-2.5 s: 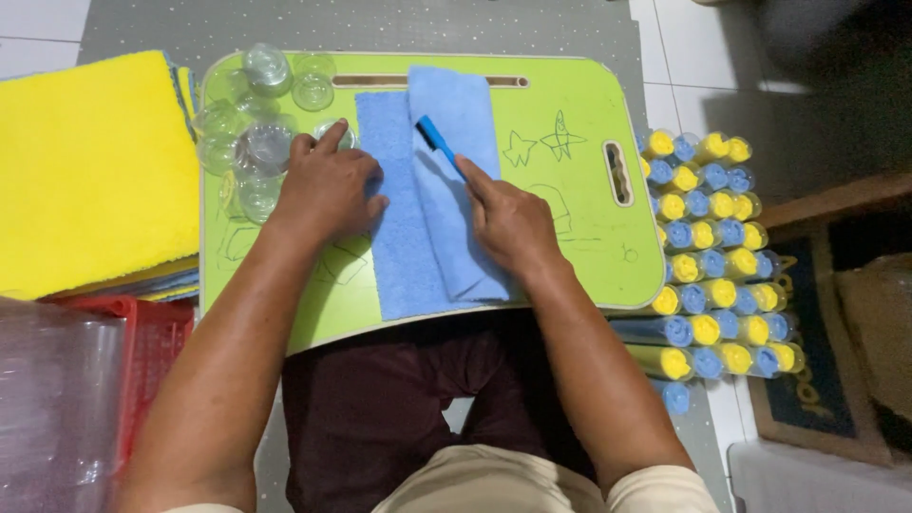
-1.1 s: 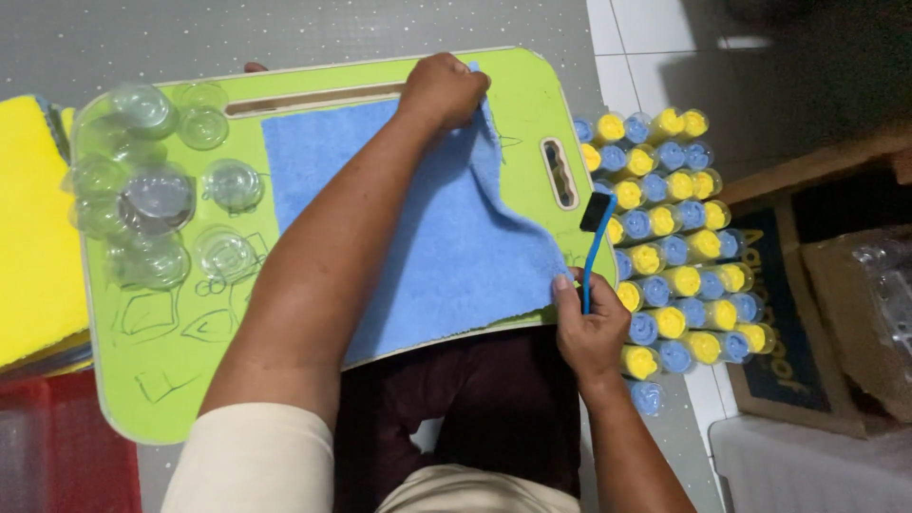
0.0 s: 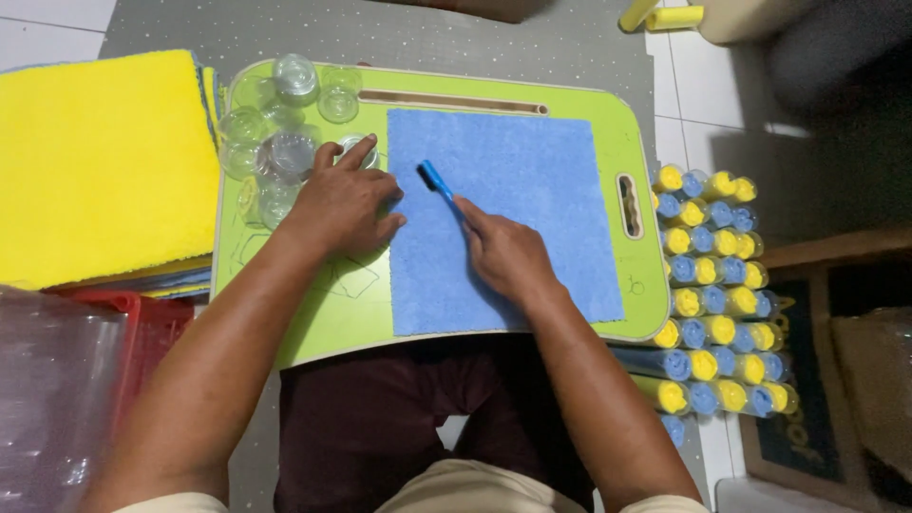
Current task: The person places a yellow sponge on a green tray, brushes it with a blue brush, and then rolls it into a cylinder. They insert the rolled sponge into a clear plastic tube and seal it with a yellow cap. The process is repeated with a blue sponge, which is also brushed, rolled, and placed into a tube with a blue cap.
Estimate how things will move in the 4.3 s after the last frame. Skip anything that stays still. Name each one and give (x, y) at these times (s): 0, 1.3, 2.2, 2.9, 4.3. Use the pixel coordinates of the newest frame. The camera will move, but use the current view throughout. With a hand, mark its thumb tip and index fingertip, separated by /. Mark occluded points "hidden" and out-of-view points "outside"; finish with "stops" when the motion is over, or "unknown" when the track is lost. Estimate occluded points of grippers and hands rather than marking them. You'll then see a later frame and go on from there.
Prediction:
blue brush with black bristles: (455, 204) (593, 207) (545, 184) (430, 162) (611, 163)
left hand: (401, 220)/(395, 201) (401, 197)/(398, 185) (402, 185)/(398, 169) (402, 171)/(400, 156) (412, 161)/(402, 141)
right hand: (467, 229)/(455, 203) (601, 227)/(594, 201) (556, 206)/(547, 182) (442, 184)/(431, 157) (617, 175)/(614, 157)

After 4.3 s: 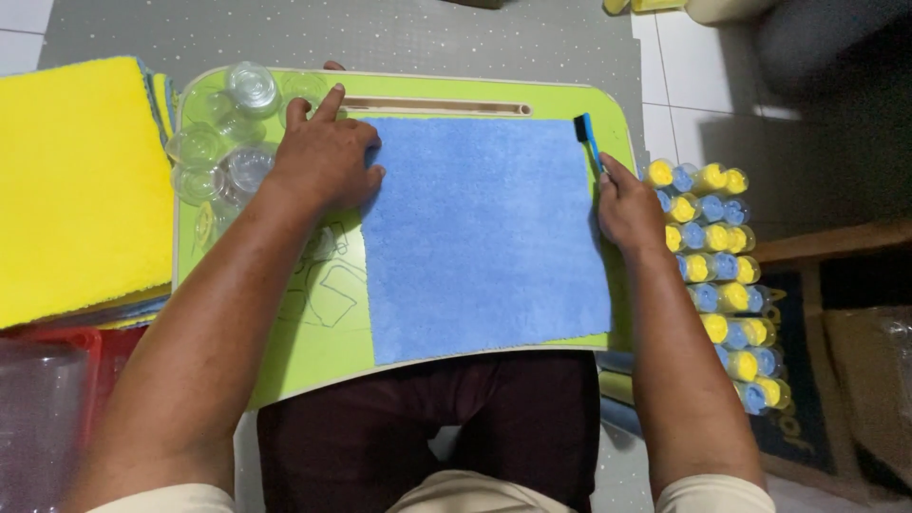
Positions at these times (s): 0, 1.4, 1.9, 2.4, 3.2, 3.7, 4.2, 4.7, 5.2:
blue sponge cloth: (484, 235) (484, 235) (471, 239) (478, 189) (467, 179) (472, 178) (480, 181) (488, 225) (504, 245)
blue brush with black bristles: (598, 162) (627, 278) stops
left hand: (387, 170)/(375, 148) (393, 359)/(384, 351) (391, 350)/(382, 347) (377, 161)/(367, 158) (436, 158)/(430, 140) (465, 184)/(437, 142) (467, 186)/(443, 141) (511, 191)/(488, 157) (553, 227)/(541, 179)
right hand: (606, 175)/(601, 153) (567, 344)/(570, 322) (582, 331)/(581, 325) (603, 169)/(595, 162) (565, 130)/(562, 121) (492, 173)/(502, 137) (548, 155)/(560, 146) (569, 269)/(567, 223) (544, 342)/(544, 319)

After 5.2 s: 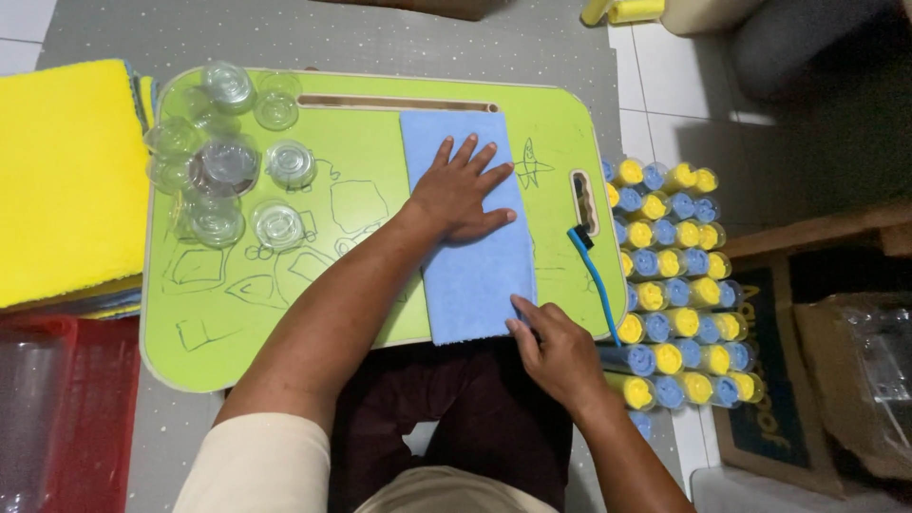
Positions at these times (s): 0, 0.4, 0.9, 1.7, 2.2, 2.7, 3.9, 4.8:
blue sponge cloth: (470, 228) (478, 220) (470, 218) (470, 218) (470, 218) (470, 218) (470, 218) (480, 211)
clear plastic tube: hidden hidden hidden hidden outside outside (348, 223) (348, 223)
left hand: (518, 212)/(509, 168) (524, 198)/(520, 166) (507, 190)/(510, 150) outside outside outside (453, 307)/(467, 264) (472, 281)/(460, 271)
right hand: (511, 324)/(512, 302) (467, 303)/(470, 267) (466, 297)/(458, 259) (18, 484)/(1, 423) outside (83, 443)/(35, 411) (481, 340)/(489, 290) (540, 270)/(530, 252)

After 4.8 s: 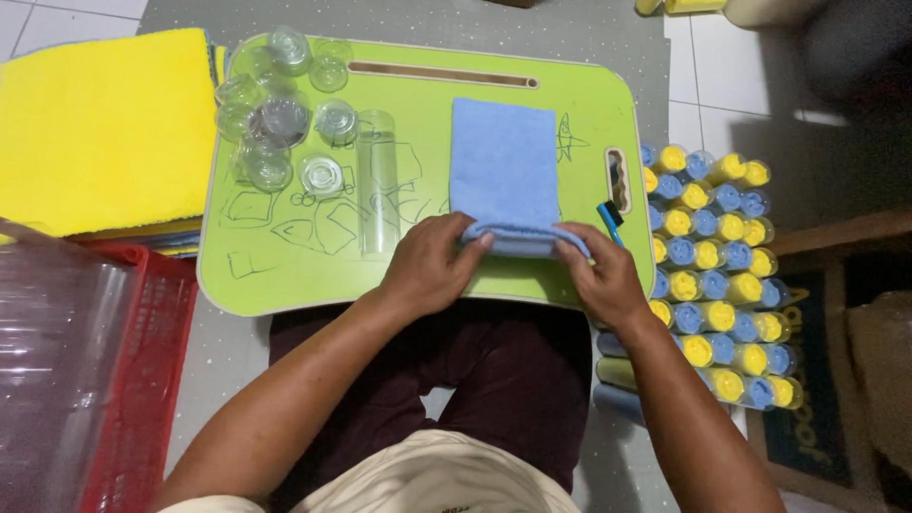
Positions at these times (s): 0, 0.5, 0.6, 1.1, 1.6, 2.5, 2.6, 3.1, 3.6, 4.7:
blue sponge cloth: (506, 182) (507, 172) (506, 172) (508, 172) (504, 170) (509, 175) (509, 176) (511, 179) (507, 200) (502, 203)
left hand: (491, 246)/(480, 238) (475, 169)/(458, 175) (471, 174)/(456, 175) (516, 205)/(513, 177) (512, 210)/(504, 180) (508, 209)/(504, 181) (509, 209)/(505, 181) (511, 207)/(501, 185) (476, 207)/(489, 187) (486, 229)/(474, 220)
right hand: (561, 245)/(552, 227) (547, 169)/(546, 155) (543, 174)/(545, 160) (540, 179)/(557, 148) (509, 207)/(512, 173) (509, 128)/(509, 103) (506, 130)/(514, 113) (525, 159)/(517, 143) (527, 216)/(509, 202) (525, 221)/(522, 214)

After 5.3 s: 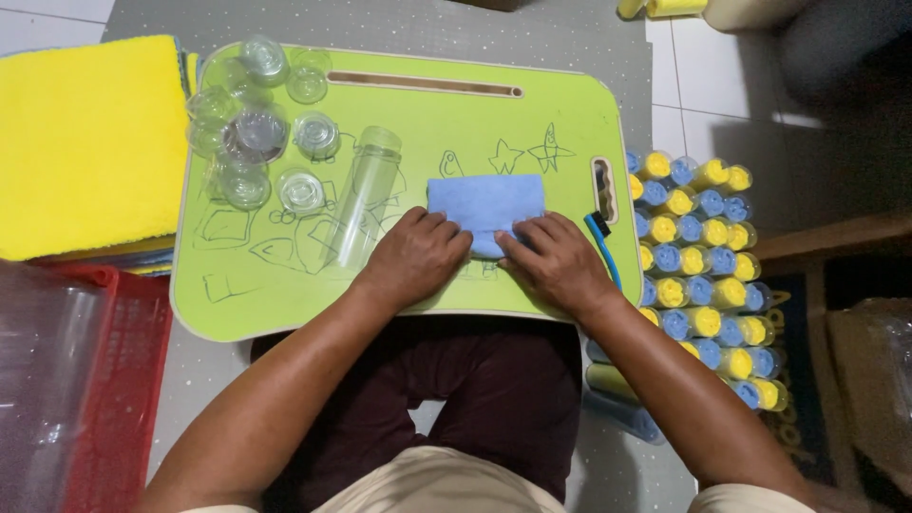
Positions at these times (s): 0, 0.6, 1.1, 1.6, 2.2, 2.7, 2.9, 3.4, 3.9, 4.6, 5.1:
blue sponge cloth: (486, 215) (484, 207) (485, 203) (481, 202) (481, 198) (478, 196) (470, 193) (472, 186) (470, 188) (473, 197) (454, 241)
left hand: (467, 248)/(457, 243) (460, 228)/(453, 229) (469, 236)/(454, 224) (467, 226)/(456, 219) (462, 224)/(451, 208) (463, 212)/(456, 207) (467, 217)/(462, 190) (461, 200)/(456, 194) (461, 179)/(457, 172) (461, 204)/(458, 183) (446, 258)/(449, 230)
right hand: (501, 255)/(499, 238) (506, 216)/(506, 209) (515, 215)/(514, 207) (482, 235)/(487, 214) (484, 218)/(488, 205) (469, 221)/(474, 198) (468, 212)/(472, 192) (471, 201)/(482, 182) (477, 166)/(475, 159) (476, 188)/(481, 181) (461, 260)/(456, 227)

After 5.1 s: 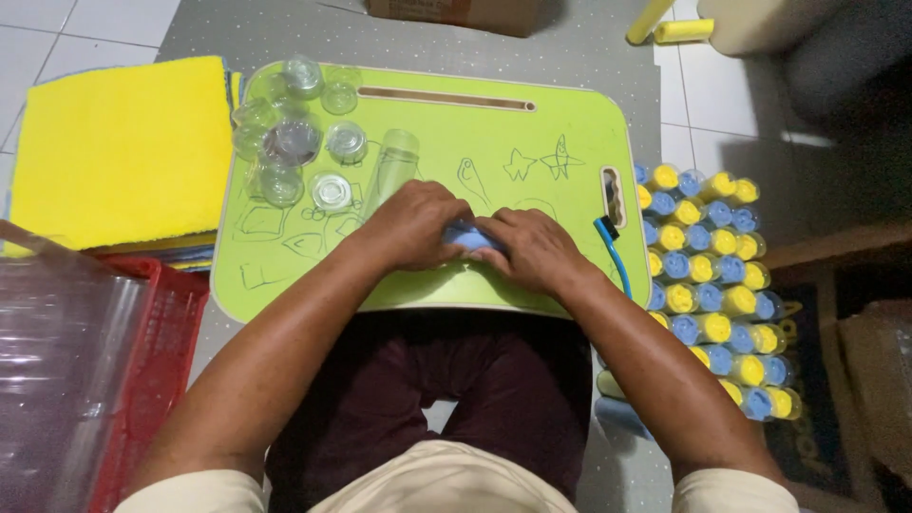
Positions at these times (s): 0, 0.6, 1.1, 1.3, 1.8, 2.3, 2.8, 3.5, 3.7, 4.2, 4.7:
blue sponge cloth: (472, 238) (462, 290) (482, 285) (487, 280) (484, 271) (477, 263) (475, 271) (450, 254) (456, 257) (438, 240) (436, 231)
clear plastic tube: (390, 185) (420, 179) (417, 171) (414, 168) (406, 166) (409, 168) (417, 187) (405, 192) (409, 193) (409, 200) (414, 206)
left hand: (463, 252)/(467, 227) (440, 191)/(392, 155) (434, 192)/(394, 170) (437, 191)/(389, 168) (431, 184)/(373, 169) (448, 205)/(380, 170) (454, 214)/(407, 177) (421, 203)/(389, 178) (433, 207)/(403, 179) (420, 201)/(414, 199) (441, 211)/(424, 207)
right hand: (478, 255)/(473, 225) (455, 305)/(450, 271) (476, 289)/(478, 252) (484, 281)/(486, 252) (471, 274)/(464, 253) (465, 263)/(489, 242) (472, 296)/(485, 253) (483, 289)/(487, 261) (486, 304)/(498, 273) (453, 305)/(490, 274) (474, 283)/(495, 272)

